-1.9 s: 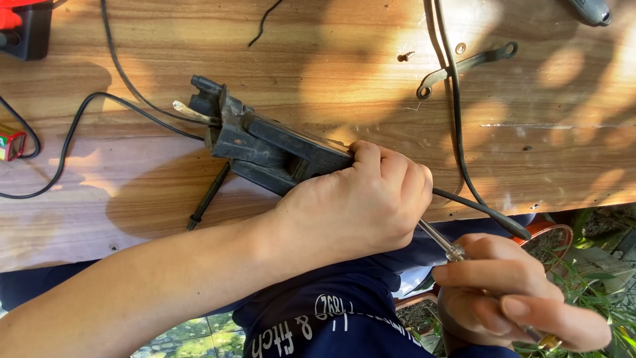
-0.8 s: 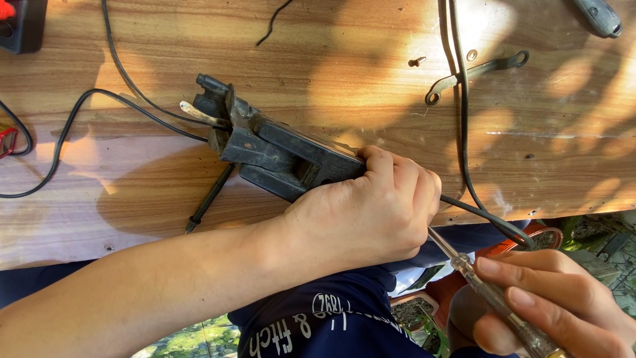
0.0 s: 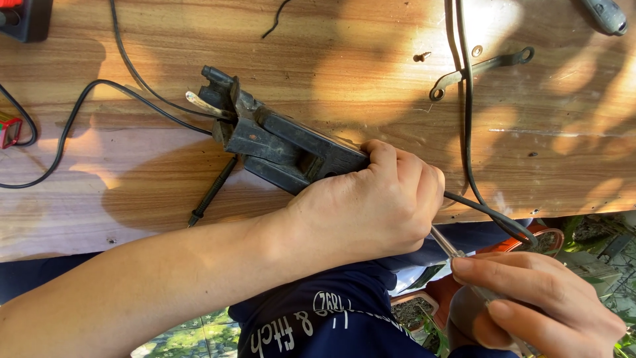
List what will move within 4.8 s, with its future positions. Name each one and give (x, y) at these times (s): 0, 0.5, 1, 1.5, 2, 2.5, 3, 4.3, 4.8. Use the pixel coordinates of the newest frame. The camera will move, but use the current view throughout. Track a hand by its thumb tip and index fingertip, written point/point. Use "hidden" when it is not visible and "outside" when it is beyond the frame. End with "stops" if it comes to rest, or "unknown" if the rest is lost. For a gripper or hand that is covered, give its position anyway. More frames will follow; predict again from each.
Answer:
black fan switch housing with orange knob and cord: (313, 159) (325, 153) (309, 135) (327, 155) (327, 150) (315, 147) (316, 147) (343, 224) (320, 246)
clear-handled tester screwdriver: (477, 283) (494, 277) (575, 322) (425, 221) (426, 216) (424, 213) (421, 215) (475, 258) (456, 269)
left hand: (404, 162)/(389, 163) (409, 170)/(396, 163) (389, 222)/(403, 175) (380, 214)/(408, 181) (381, 216)/(409, 181) (375, 217)/(403, 177) (393, 195)/(399, 178) (445, 206)/(364, 198) (435, 189)/(347, 220)
right hand: (471, 332)/(494, 308) (511, 294)/(551, 305) outside/(634, 316) (382, 217)/(424, 179) (386, 214)/(423, 179) (386, 214)/(418, 178) (385, 216)/(415, 178) (459, 269)/(445, 208) (406, 288)/(427, 232)

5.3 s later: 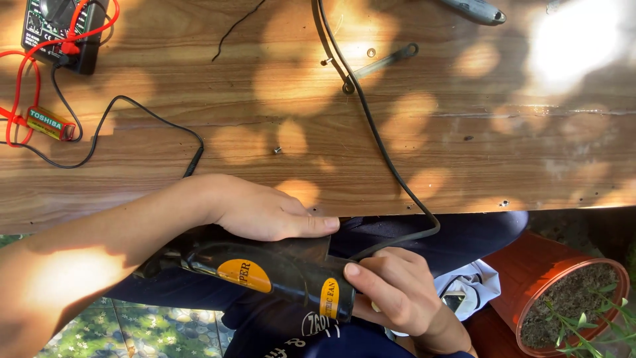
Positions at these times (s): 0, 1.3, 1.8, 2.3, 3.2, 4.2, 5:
black fan switch housing with orange knob and cord: (253, 266) (258, 117) (262, 104) (288, 106) (268, 150) (282, 226) (275, 229)
clear-handled tester screwdriver: hidden (426, 235) (388, 220) (386, 211) (367, 233) hidden (370, 260)
left hand: (329, 225)/(314, 234) (297, 96)/(292, 92) (316, 130)/(304, 80) (323, 147)/(317, 71) (326, 155)/(307, 183) (286, 255)/(267, 249) (284, 270)/(273, 260)
right hand: (332, 286)/(350, 266) (397, 221)/(446, 173) (359, 223)/(370, 184) (355, 208)/(365, 173) (329, 244)/(352, 183) (316, 276)/(337, 224) (322, 273)/(330, 222)

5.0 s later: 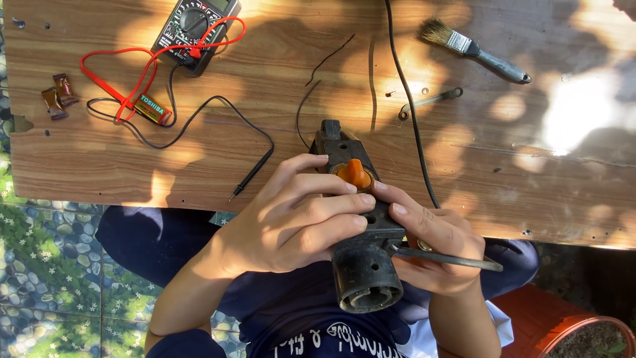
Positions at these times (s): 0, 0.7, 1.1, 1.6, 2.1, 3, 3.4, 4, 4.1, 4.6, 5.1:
black fan switch housing with orange knob and cord: (353, 209) (308, 212) (294, 218) (294, 217) (306, 220) (346, 216) (354, 224) (350, 239) (351, 237) (348, 227) (348, 224)
clear-handled tester screwdriver: (422, 245) (365, 212) (360, 216) (354, 221) (349, 225) hidden hidden (431, 272) (432, 276) (432, 280) (440, 282)
left hand: (357, 240)/(361, 221) (322, 242)/(313, 203) (297, 231)/(302, 210) (308, 225)/(308, 220) (318, 234)/(328, 213) (344, 260)/(342, 217) (365, 273)/(365, 207) (370, 274)/(390, 232) (371, 270)/(389, 231) (375, 250)/(396, 232) (378, 253)/(396, 229)
right hand: (376, 259)/(397, 209) (321, 244)/(330, 178) (300, 250)/(296, 187) (301, 230)/(301, 189) (320, 237)/(321, 181) (374, 259)/(393, 216) (362, 286)/(413, 218) (462, 268)/(449, 251) (460, 291)/(454, 270) (433, 292)/(445, 287) (450, 298)/(462, 289)

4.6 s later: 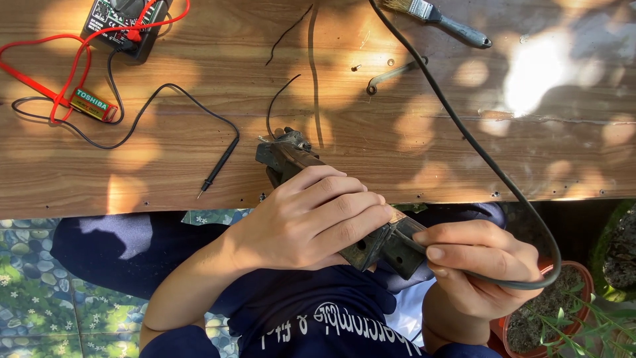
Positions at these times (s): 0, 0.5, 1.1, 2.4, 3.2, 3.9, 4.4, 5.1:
black fan switch housing with orange knob and cord: (340, 209) (340, 205) (334, 202) (353, 205) (389, 157) (397, 145) (400, 142) (409, 128)
clear-handled tester screwdriver: (427, 251) (435, 251) (444, 261) hidden (446, 216) (443, 178) (431, 170) hidden
left hand: (369, 229)/(392, 208) (373, 232)/(391, 204) (375, 230)/(391, 195) (371, 255)/(389, 186) (402, 146)/(432, 93) (437, 139)/(414, 106) (443, 128)/(402, 91) (441, 137)/(424, 88)
right hand: (430, 262)/(442, 255) (446, 265)/(457, 256) (416, 272)/(442, 225) (366, 255)/(405, 194) (429, 170)/(449, 115) (493, 126)/(470, 93) (505, 114)/(462, 75) (481, 164)/(435, 90)

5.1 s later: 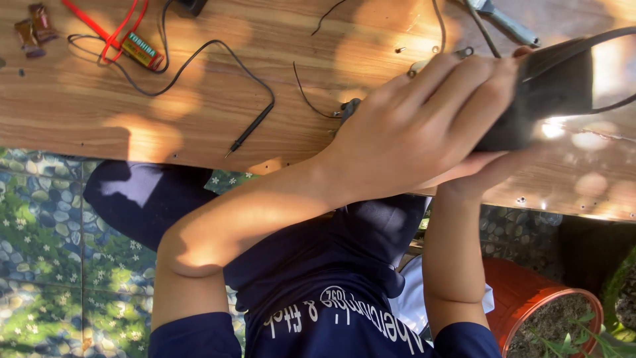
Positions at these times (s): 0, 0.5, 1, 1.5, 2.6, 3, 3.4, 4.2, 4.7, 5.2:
black fan switch housing with orange knob and cord: (467, 109) (436, 147) (402, 143) (384, 157) (382, 148) (438, 107) (415, 65) (390, 100) (395, 112) (391, 113)
clear-handled tester screwdriver: hidden hidden hidden hidden hidden hidden (496, 188) (476, 179) (478, 168) (467, 164)
left hand: (500, 124)/(507, 61) (422, 240)/(453, 112) (400, 229)/(426, 117) (354, 182)/(401, 152) (345, 175)/(395, 127) (445, 196)/(491, 41) (430, 104)/outside (402, 55)/(411, 27) (406, 58)/(414, 32) (410, 54)/(414, 48)
right hand: (539, 159)/(504, 73) (450, 187)/(488, 90) (407, 185)/(430, 112) (383, 177)/(409, 147) (377, 219)/(413, 117) (463, 169)/(512, 57) (497, 186)/(489, 172) (473, 230)/(539, 229) (473, 181)/(524, 171) (453, 176)/(508, 170)

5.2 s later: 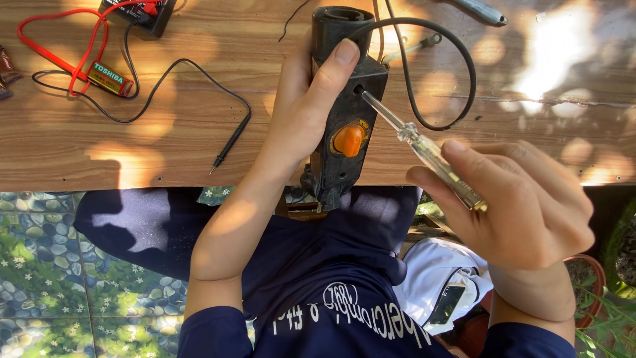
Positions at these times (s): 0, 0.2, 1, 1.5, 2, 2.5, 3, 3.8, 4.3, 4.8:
black fan switch housing with orange knob and cord: (345, 111) (333, 115) (320, 127) (331, 133) (340, 140) (320, 137) (328, 140) (335, 175) (331, 198) (319, 180)
clear-handled tester screwdriver: (422, 147) (422, 135) (402, 107) (417, 148) (427, 208) (419, 186) (429, 191) (409, 200) (406, 217) (397, 207)
left hand: (346, 56)/(357, 51) (348, 54)/(356, 61) (354, 70)/(353, 82) (366, 102)/(359, 77) (350, 142)/(338, 62) (338, 155)/(300, 73) (365, 182)/(305, 90) (369, 212)/(322, 134) (375, 232)/(332, 170) (361, 215)/(318, 135)
right hand: (413, 160)/(458, 147) (408, 149)/(468, 142) (419, 117)/(433, 103) (426, 158)/(448, 152) (459, 210)/(459, 221) (428, 207)/(457, 183) (429, 210)/(451, 193) (405, 210)/(425, 197) (415, 223)/(406, 236) (410, 190)/(413, 180)

